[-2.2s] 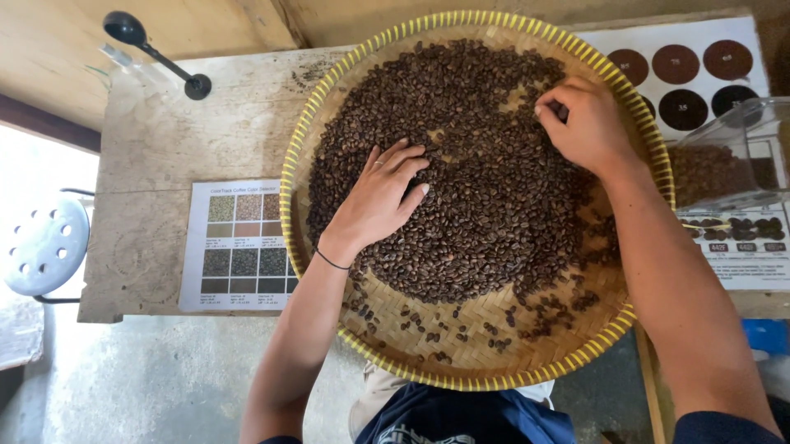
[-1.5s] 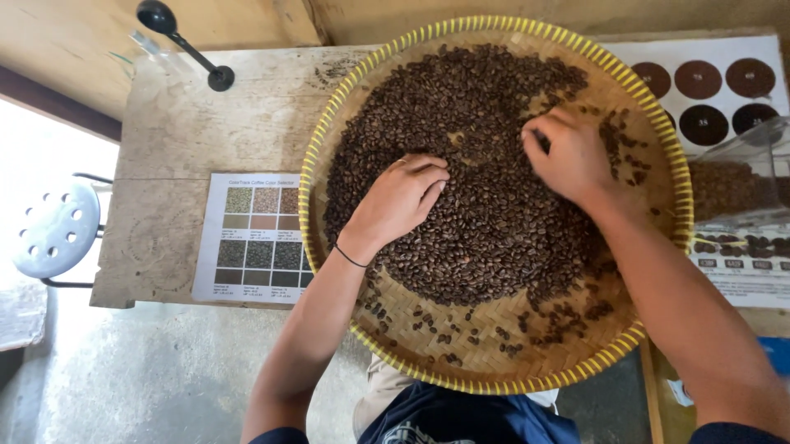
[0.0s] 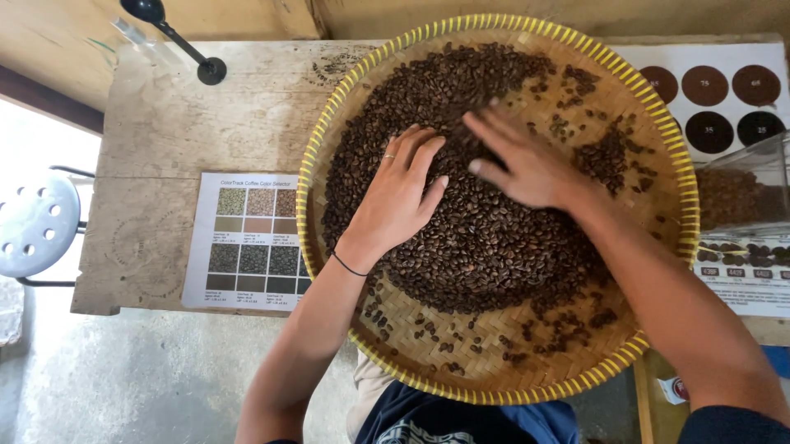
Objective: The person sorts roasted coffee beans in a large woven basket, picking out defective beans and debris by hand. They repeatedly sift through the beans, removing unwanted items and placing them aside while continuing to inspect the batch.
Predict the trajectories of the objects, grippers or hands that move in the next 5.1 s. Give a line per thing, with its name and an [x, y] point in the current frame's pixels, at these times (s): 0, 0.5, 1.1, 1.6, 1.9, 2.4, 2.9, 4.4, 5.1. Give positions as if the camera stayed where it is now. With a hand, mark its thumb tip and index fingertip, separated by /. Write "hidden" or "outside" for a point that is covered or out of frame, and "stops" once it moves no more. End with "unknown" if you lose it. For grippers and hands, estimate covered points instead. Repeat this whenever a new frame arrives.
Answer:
pile of roasted coffee beans: [467, 181] [464, 180] [462, 179] [462, 183] [465, 190] [471, 190] [482, 185] [491, 189] [491, 189]
left hand: [446, 177]/[445, 139] [443, 175]/[446, 152] [444, 174]/[458, 159] [541, 303]/[566, 272] [567, 284]/[595, 239] [535, 232]/[558, 186] [525, 226]/[537, 184] [522, 158]/[522, 154] [446, 107]/[454, 106]
right hand: [470, 163]/[462, 109] [446, 208]/[448, 196] [458, 201]/[457, 195] [506, 156]/[508, 153] [548, 132]/[547, 128] [574, 123]/[574, 116] [578, 131]/[575, 127] [520, 151]/[523, 148] [534, 141]/[533, 124]

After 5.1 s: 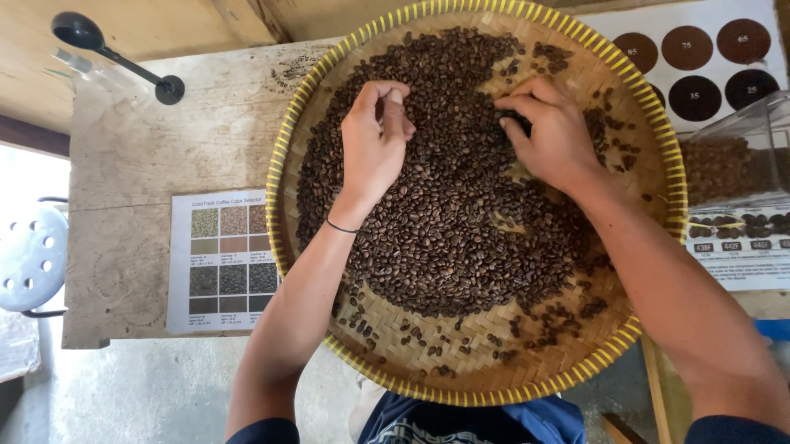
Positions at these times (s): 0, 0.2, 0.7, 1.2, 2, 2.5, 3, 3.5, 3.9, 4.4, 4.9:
small bunch of defective coffee beans: hidden hidden hidden [424, 147] hidden hidden hidden hidden [408, 137] hidden hidden
left hand: [398, 95]/[407, 94] [404, 97]/[409, 97] [418, 113]/[426, 109] [419, 108]/[449, 114] [411, 107]/[428, 110] [404, 103]/[408, 117] [395, 104]/[403, 116] [397, 104]/[409, 113] [400, 94]/[427, 104] [403, 94]/[410, 122] [378, 94]/[394, 115]
right hand: [500, 120]/[497, 102] [496, 122]/[491, 107] [493, 121]/[494, 116] [465, 104]/[456, 100] [471, 117]/[463, 111] [462, 91]/[452, 79] [451, 113]/[448, 102] [449, 115]/[448, 105] [448, 104]/[444, 101] [482, 134]/[464, 130] [477, 141]/[469, 134]

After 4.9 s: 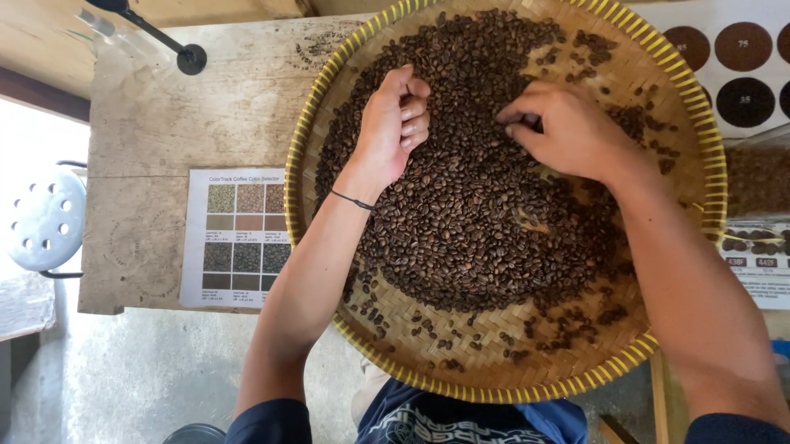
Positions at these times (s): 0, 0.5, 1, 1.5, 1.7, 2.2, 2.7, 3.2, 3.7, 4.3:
left hand: [407, 70]/[423, 94] [410, 68]/[423, 95] [400, 68]/[412, 97] [424, 87]/[441, 100] [436, 79]/[469, 98] [518, 160]/[514, 82] [504, 133]/[513, 86] [543, 175]/[556, 144] [562, 219]/[569, 186] [520, 181]/[527, 158]
right hand: [508, 128]/[499, 120] [474, 149]/[453, 136] [414, 175]/[403, 165] [465, 121]/[457, 113] [472, 108]/[461, 97] [494, 106]/[476, 114] [488, 100]/[475, 126] [606, 215]/[648, 229] outside [647, 171]/[642, 140]

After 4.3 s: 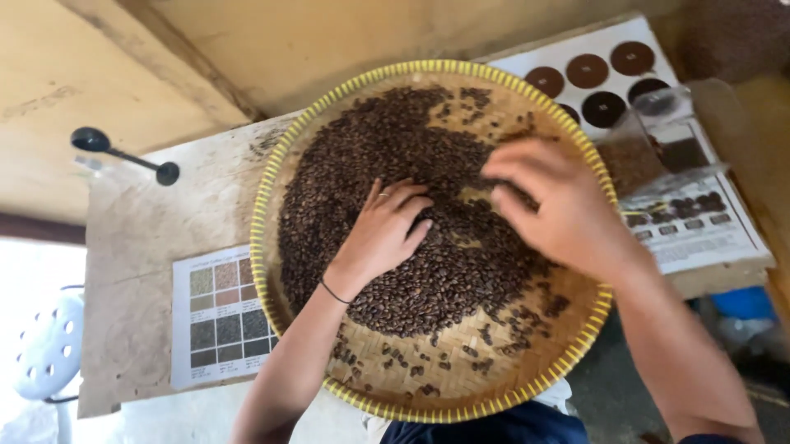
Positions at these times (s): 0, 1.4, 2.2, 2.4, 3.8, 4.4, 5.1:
left hand: [429, 223]/[433, 204] [402, 228]/[409, 207] [401, 226]/[408, 207] [402, 227]/[408, 208] [402, 229]/[407, 211] [396, 220]/[403, 203] [395, 186]/[397, 172]
right hand: [493, 198]/[484, 175] [584, 376]/[597, 381] unknown

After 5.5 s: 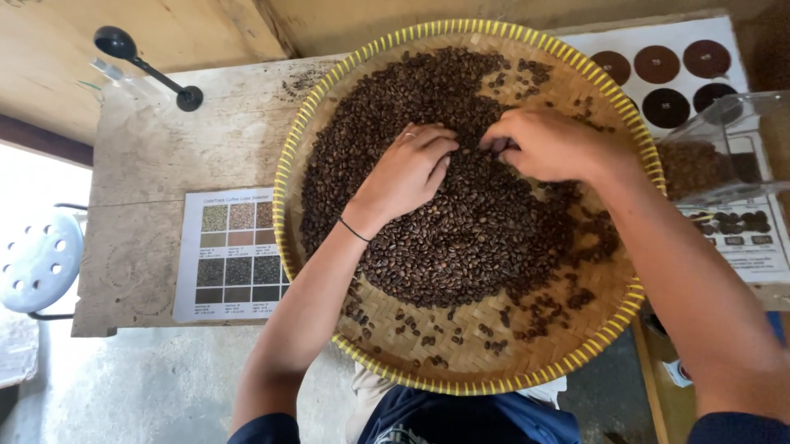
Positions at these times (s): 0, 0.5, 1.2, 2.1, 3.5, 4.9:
small bunch of defective coffee beans: hidden hidden [466, 141] [419, 158] [426, 166] hidden
left hand: [449, 160]/[458, 146] [439, 150]/[452, 143] [461, 145]/[465, 132] [427, 129]/[441, 131] [428, 127]/[447, 147] [382, 118]/[397, 129]
right hand: [504, 158]/[490, 145] [483, 154]/[481, 151] [467, 136]/[467, 126] [476, 131]/[471, 125] [443, 159]/[443, 154] [416, 245]/[392, 212]

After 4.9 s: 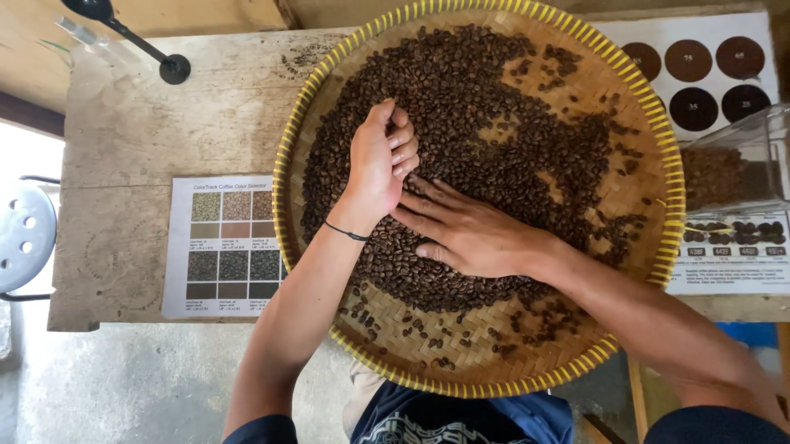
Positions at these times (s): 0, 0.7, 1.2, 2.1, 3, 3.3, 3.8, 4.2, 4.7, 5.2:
left hand: [386, 104]/[403, 119] [387, 108]/[404, 121] [385, 109]/[404, 122] [390, 106]/[404, 129] [405, 107]/[437, 119] [405, 99]/[415, 122] [418, 133]/[421, 121] [413, 130]/[414, 124] [382, 91]/[377, 115] [385, 109]/[401, 100]
right hand: [419, 248]/[394, 211] [479, 169]/[471, 172] [440, 164]/[429, 118] [464, 108]/[451, 95] [446, 124]/[444, 121] [463, 110]/[447, 103] [478, 138]/[477, 135] [482, 139]/[484, 139] [479, 118]/[476, 112] [443, 126]/[439, 121]

